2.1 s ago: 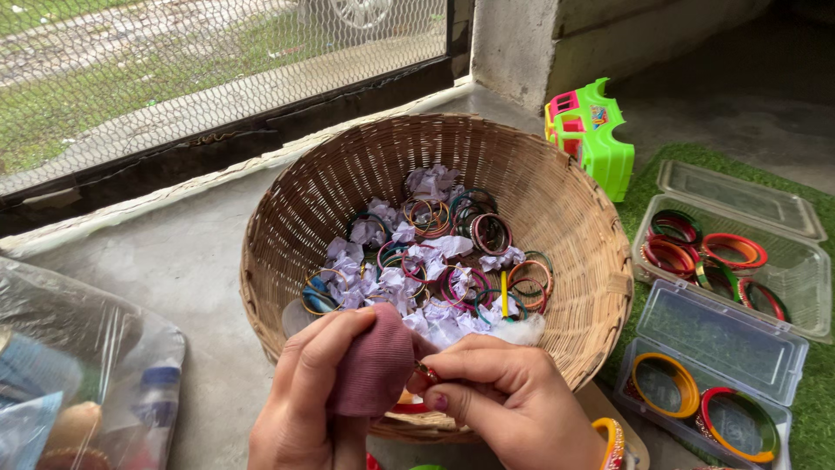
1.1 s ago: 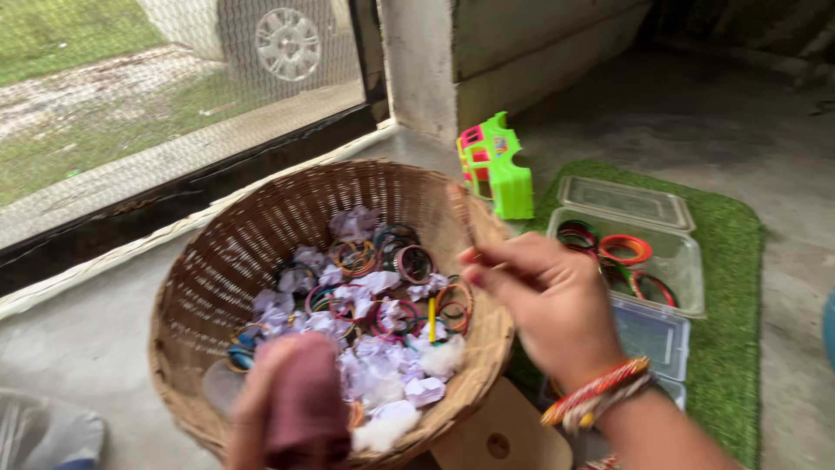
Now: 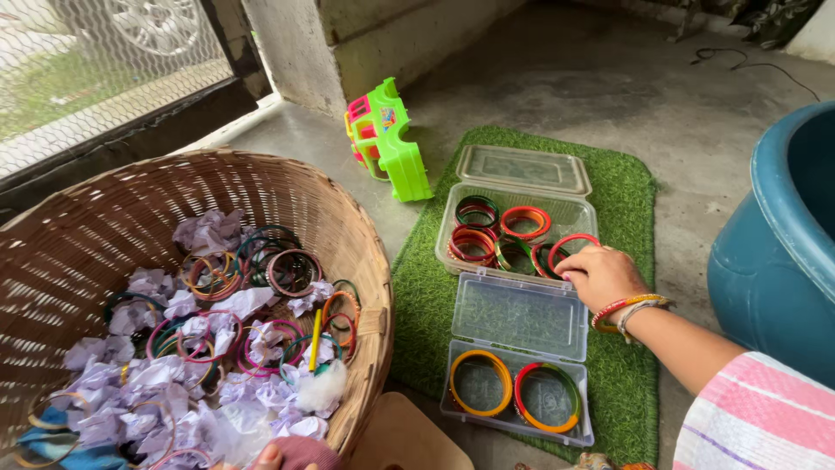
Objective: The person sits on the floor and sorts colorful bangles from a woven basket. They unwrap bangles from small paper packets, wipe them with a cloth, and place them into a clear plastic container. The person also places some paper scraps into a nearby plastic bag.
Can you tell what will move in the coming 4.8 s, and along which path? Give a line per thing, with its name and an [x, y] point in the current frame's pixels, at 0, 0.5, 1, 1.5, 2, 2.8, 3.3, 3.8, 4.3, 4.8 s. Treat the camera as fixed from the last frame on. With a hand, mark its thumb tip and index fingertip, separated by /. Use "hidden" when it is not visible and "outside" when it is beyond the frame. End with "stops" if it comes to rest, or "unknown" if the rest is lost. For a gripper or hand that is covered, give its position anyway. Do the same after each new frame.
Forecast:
mauve cloth: [300, 456] outside stops
crumpled lilac paper scrap: hidden hidden hidden hidden [131, 407] outside outside hidden hidden hidden
left hand: [339, 435]/[330, 422] outside outside [136, 412]/[170, 369] [101, 419]/[109, 392] outside outside unknown
right hand: [567, 273]/[562, 269] [447, 277]/[441, 260] [144, 465]/[137, 428] [177, 425]/[171, 395] [157, 458]/[156, 406] outside outside outside outside [208, 393]/[193, 351]

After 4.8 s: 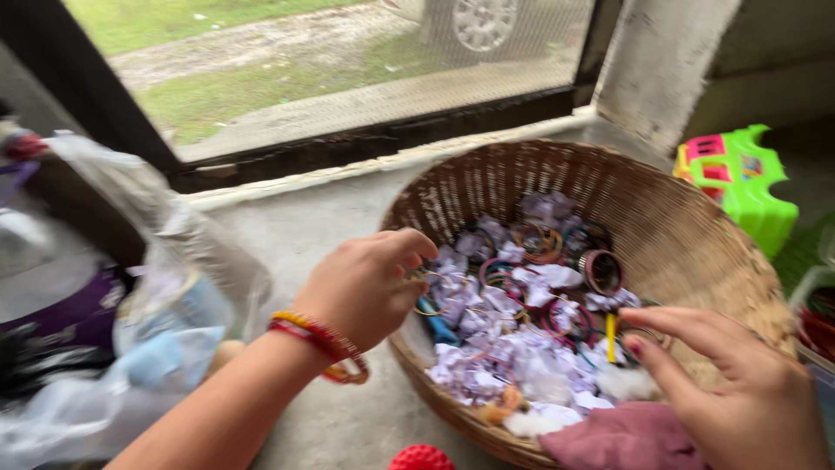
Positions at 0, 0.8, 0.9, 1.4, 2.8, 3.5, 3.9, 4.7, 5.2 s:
crumpled lilac paper scrap: hidden [453, 280] [462, 287] [551, 348] [584, 364] [153, 288] stops
left hand: [422, 283]/[429, 257] [456, 278]/[457, 278] [469, 272]/[468, 270] [550, 335]/[550, 332] [549, 350]/[567, 342] [41, 251]/[48, 241] [119, 217]/[117, 202] [456, 321]/[459, 323] [460, 319]/[460, 312]
right hand: [640, 350]/[640, 313] [647, 328]/[648, 298] [636, 331]/[637, 299] [589, 379]/[599, 331] [583, 411]/[596, 348] [528, 396]/[529, 337] [566, 377]/[560, 319] [613, 355]/[614, 311] [623, 359]/[626, 318]

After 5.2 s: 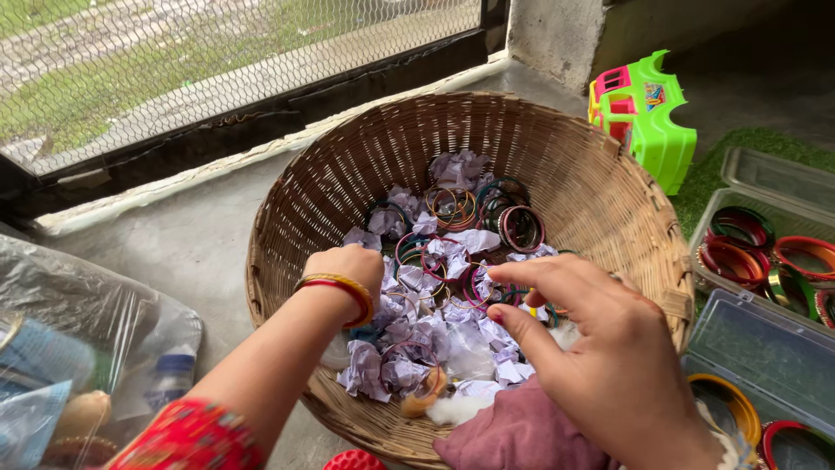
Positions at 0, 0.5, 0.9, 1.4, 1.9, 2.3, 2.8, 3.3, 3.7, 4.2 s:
crumpled lilac paper scrap: [386, 277] [446, 334] [488, 333] [317, 235] outside outside stops
left hand: [364, 292]/[366, 283] [430, 343]/[432, 338] [465, 371]/[472, 338] [178, 290]/[160, 263] outside outside [22, 246]/[21, 216] [374, 305]/[372, 283] [374, 340]/[383, 320] [392, 325]/[396, 321]
right hand: [500, 317]/[500, 271] [460, 356]/[454, 314] [505, 340]/[486, 316] [282, 269]/[244, 240] outside outside [145, 396]/[72, 264] [505, 339]/[498, 266] [491, 339]/[481, 287] [475, 348]/[467, 298]

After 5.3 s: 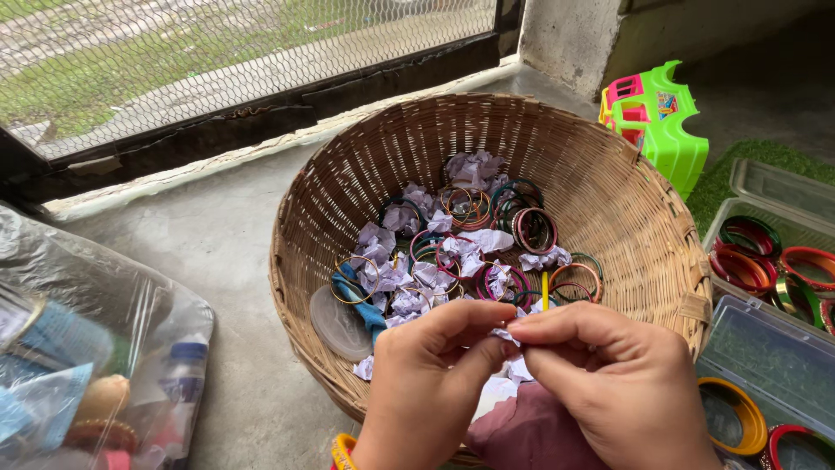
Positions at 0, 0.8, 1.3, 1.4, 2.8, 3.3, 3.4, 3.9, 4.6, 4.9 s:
crumpled lilac paper scrap: [506, 336] outside outside hidden hidden hidden hidden hidden hidden hidden
crumpled lilac paper scrap: hidden hidden hidden hidden hidden hidden [432, 286] [433, 317] [491, 334] [496, 314]
left hand: [503, 344]/[509, 318] outside outside outside [394, 303]/[404, 283] [403, 304]/[404, 298] [428, 308]/[416, 293] [426, 326]/[428, 308] [487, 355]/[501, 296] [483, 340]/[499, 307]
right hand: [532, 352]/[523, 332] [98, 396]/[40, 318] outside [2, 394]/outside [521, 321]/[516, 270] [520, 305]/[518, 258] [515, 310]/[513, 265] [461, 347]/[451, 298] [503, 329]/[498, 313] [507, 327]/[502, 288]

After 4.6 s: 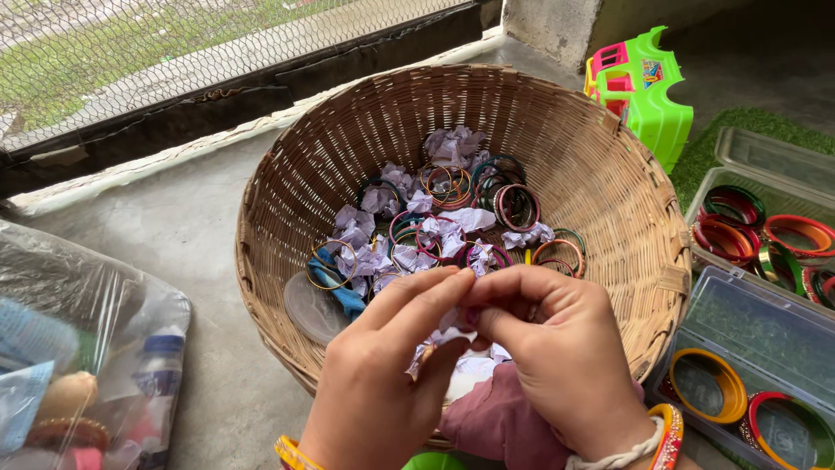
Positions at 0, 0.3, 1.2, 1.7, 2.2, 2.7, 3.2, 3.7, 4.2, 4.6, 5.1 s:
crumpled lilac paper scrap: [459, 317] [460, 297] outside hidden hidden hidden hidden hidden hidden hidden hidden
crumpled lilac paper scrap: hidden hidden hidden hidden hidden hidden hidden hidden [365, 223] [375, 241] [446, 320]
left hand: [453, 341]/[464, 278] [448, 325]/[462, 290] outside outside outside outside [267, 251]/[308, 209] [350, 239]/[360, 221] [344, 232]/[349, 214] [371, 213]/[377, 211] [426, 317]/[427, 313]
right hand: [474, 311]/[469, 294] [476, 310]/[472, 268] [120, 369]/[54, 259] outside outside [97, 383]/[40, 304] [476, 293]/[461, 222] [528, 284]/[525, 224] [532, 268]/[530, 214] [522, 279]/[521, 231] [454, 340]/[441, 294]

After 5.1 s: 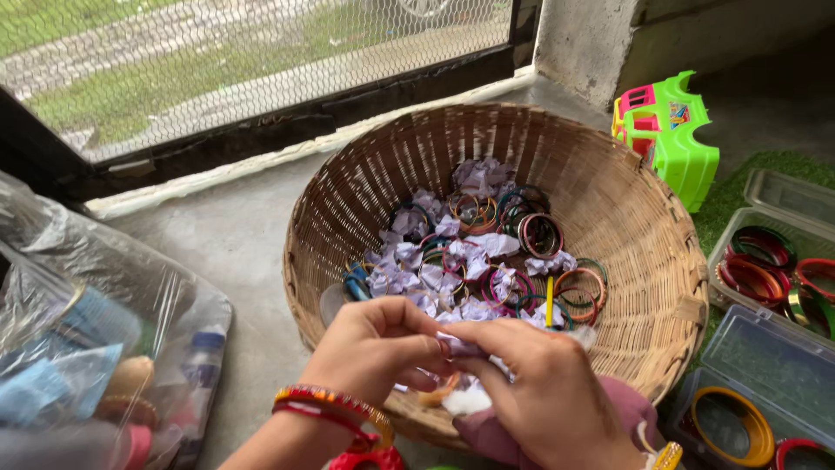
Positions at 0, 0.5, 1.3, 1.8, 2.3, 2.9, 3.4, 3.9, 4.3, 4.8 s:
crumpled lilac paper scrap: [459, 345] [475, 355] [453, 351] [473, 341] [468, 349] [152, 292] outside hidden hidden hidden
left hand: [441, 341]/[442, 338] [447, 357]/[439, 339] [438, 339]/[440, 322] [453, 361]/[456, 330] [473, 377]/[457, 359] [122, 290]/[120, 292] outside outside [115, 242]/[140, 224] [412, 283]/[427, 274]
right hand: [466, 364]/[455, 320] [484, 365]/[452, 328] [472, 373]/[460, 328] [506, 350]/[485, 322] [499, 360]/[481, 342] [280, 336]/[260, 267] [68, 395]/[0, 311] [182, 373]/[127, 292] [419, 320]/[408, 248] [580, 303]/[579, 242]

